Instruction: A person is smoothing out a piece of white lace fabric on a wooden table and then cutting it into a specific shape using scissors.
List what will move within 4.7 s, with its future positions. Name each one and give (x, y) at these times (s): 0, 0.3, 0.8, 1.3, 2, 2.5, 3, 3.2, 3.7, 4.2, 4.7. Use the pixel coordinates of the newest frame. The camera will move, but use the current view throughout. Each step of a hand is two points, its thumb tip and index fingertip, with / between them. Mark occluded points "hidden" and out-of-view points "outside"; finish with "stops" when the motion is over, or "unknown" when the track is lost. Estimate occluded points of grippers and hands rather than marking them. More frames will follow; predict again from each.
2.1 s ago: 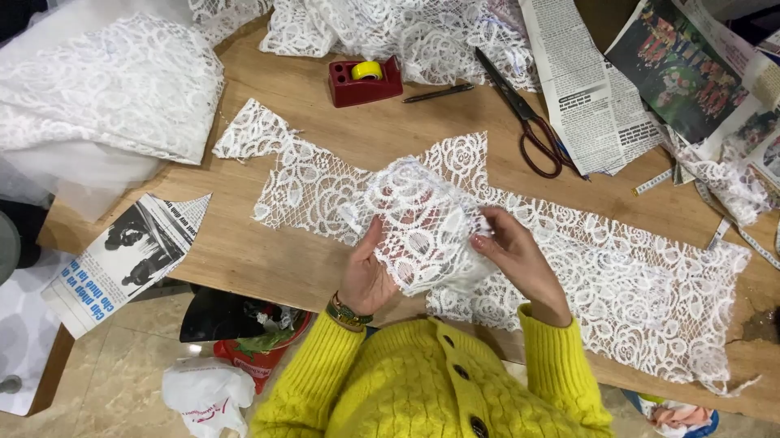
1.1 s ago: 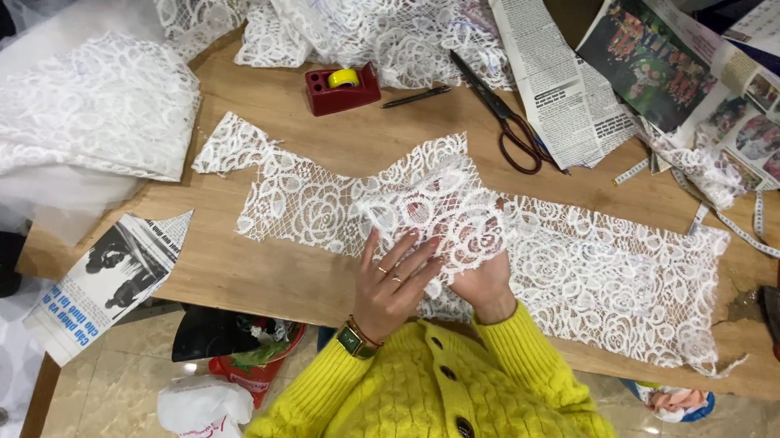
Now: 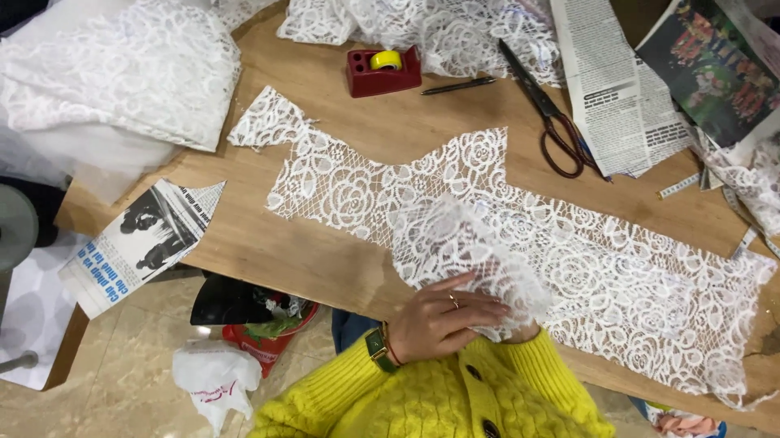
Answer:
short white lace piece: (469, 262) (464, 261) (458, 265) (474, 249) (385, 237) (388, 233) (414, 236) (429, 276) (431, 278) (406, 266) (406, 265)
left hand: (485, 323)/(501, 319) (485, 333)/(495, 319) (478, 339)/(486, 332) (433, 301)/(431, 303) (300, 206)/(308, 197) (329, 236)/(318, 219) (352, 281)/(368, 273) (381, 318)/(395, 327) (382, 326)/(392, 337) (273, 184)/(269, 178) (315, 94)/(271, 103)
right hand: (536, 271)/(504, 260) (532, 275)/(504, 264) (497, 243)/(473, 230) (535, 240)/(500, 215) (450, 256)/(453, 260) (458, 241)/(459, 236) (461, 241)/(473, 224) (468, 259)/(454, 214) (478, 264)/(457, 252) (470, 267)/(452, 256) (463, 271)/(448, 261)

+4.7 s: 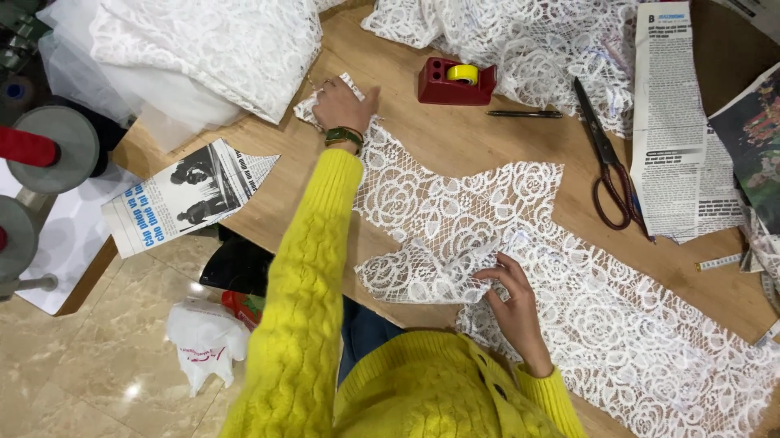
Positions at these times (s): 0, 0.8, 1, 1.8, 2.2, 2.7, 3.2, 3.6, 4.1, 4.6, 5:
tiny white lace scrap: hidden hidden hidden (376, 173) (376, 173) (376, 173) (376, 173) (379, 173) (277, 183) stops
left hand: (380, 86)/(335, 85) (368, 177)/(363, 175) (339, 194)/(309, 173) (448, 220)/(450, 204) (424, 246)/(426, 237) (424, 252)/(428, 246) (422, 249)/(428, 241) (386, 179)/(382, 172) (348, 175)/(338, 162) (385, 193)/(380, 188) (423, 265)/(423, 225)

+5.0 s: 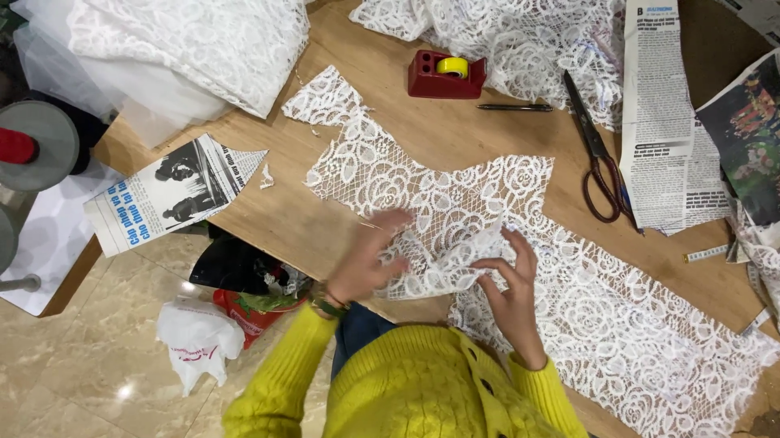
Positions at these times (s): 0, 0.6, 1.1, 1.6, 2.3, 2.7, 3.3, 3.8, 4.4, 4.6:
short white lace piece: (439, 268) (458, 297) (431, 237) (443, 245) (440, 243) (428, 236) (417, 227) (405, 230) (402, 201) (404, 198)
left hand: (416, 258)/(416, 217) (437, 264)/(439, 260) (370, 213)/(374, 220) (385, 205)/(367, 221) (386, 209)/(365, 220) (358, 206)/(377, 205) (384, 203)/(388, 193) (353, 183)/(348, 175) (365, 142)/(357, 134) (366, 142)/(352, 129)
right hand: (479, 271)/(475, 266) (513, 268)/(511, 280) (503, 284)/(508, 290) (500, 290)/(503, 296) (499, 274)/(498, 280) (482, 280)/(480, 282) (420, 322)/(415, 313) (476, 240)/(479, 234) (454, 226)/(461, 209) (450, 227)/(456, 211)

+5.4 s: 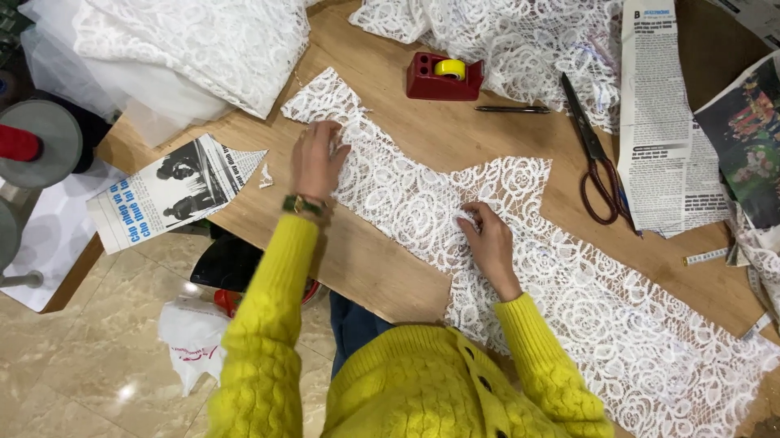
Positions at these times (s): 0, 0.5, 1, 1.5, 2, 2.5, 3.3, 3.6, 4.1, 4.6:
left hand: (349, 150)/(339, 131) (404, 199)/(385, 175) (365, 114)/(340, 119) (371, 121)/(358, 115) (419, 199)/(410, 167) (431, 216)/(419, 182) (432, 219)/(422, 181) (473, 265)/(485, 234) stops
right hand: (457, 223)/(461, 210) (458, 223)/(463, 211) (455, 224)/(460, 211) (456, 222)/(459, 210) (454, 223)/(459, 210) (464, 219)/(463, 208) (513, 243)/(511, 231) (476, 268)/(486, 243) (489, 302)/(511, 274) (494, 315)/(513, 289)

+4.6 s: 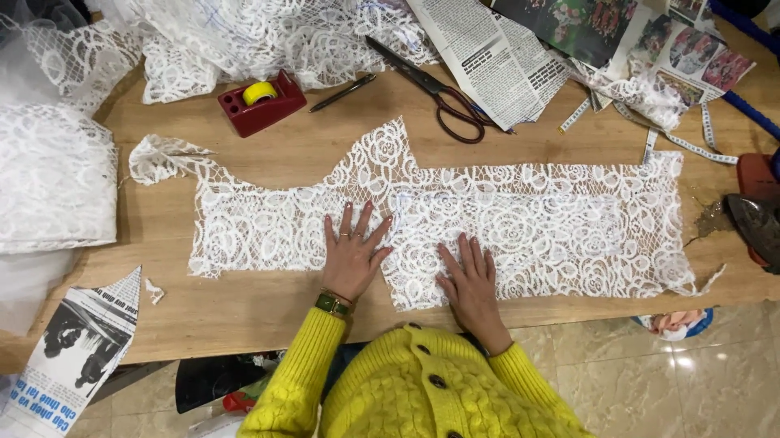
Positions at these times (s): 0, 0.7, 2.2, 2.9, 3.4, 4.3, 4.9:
long rectangular white lace strip: (507, 229) (507, 229) (531, 222) (528, 231) (532, 230) (539, 236) (476, 228)
left hand: (392, 249)/(390, 219) (397, 250)/(391, 217) (432, 187)/(426, 178) (433, 281)/(416, 283) (430, 276)/(412, 271) (429, 277)/(408, 264) (479, 274)/(470, 259)
right hand: (437, 277)/(438, 245) (505, 276)/(516, 245) (639, 201)/(632, 196) (629, 225)/(638, 193) (636, 233)/(642, 206) (665, 212)/(676, 195) (511, 259)/(492, 233)

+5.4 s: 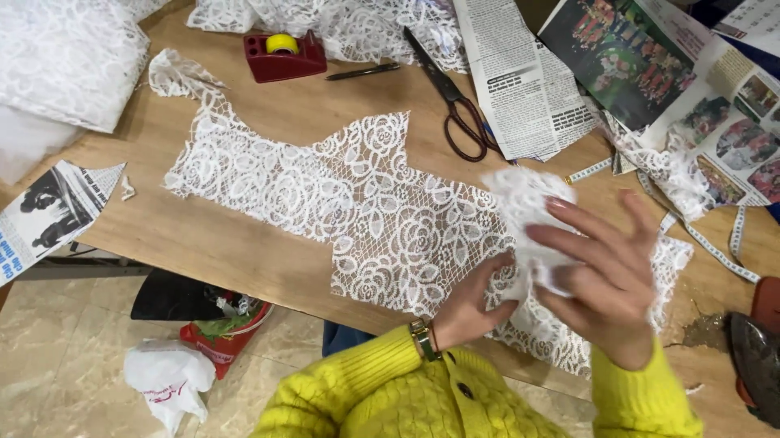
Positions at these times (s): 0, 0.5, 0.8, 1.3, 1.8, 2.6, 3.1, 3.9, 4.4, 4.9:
long rectangular white lace strip: (530, 237) (639, 269) (637, 310) (488, 267) (494, 249) (497, 243) (495, 239) (500, 246) stops
left hand: (516, 302)/(509, 253) (529, 347)/(533, 273) (488, 294)/(496, 278) (390, 218)/(379, 196) (379, 218)/(368, 195) (392, 211)/(386, 181) (391, 211)/(383, 181) (404, 222)/(385, 184) stops

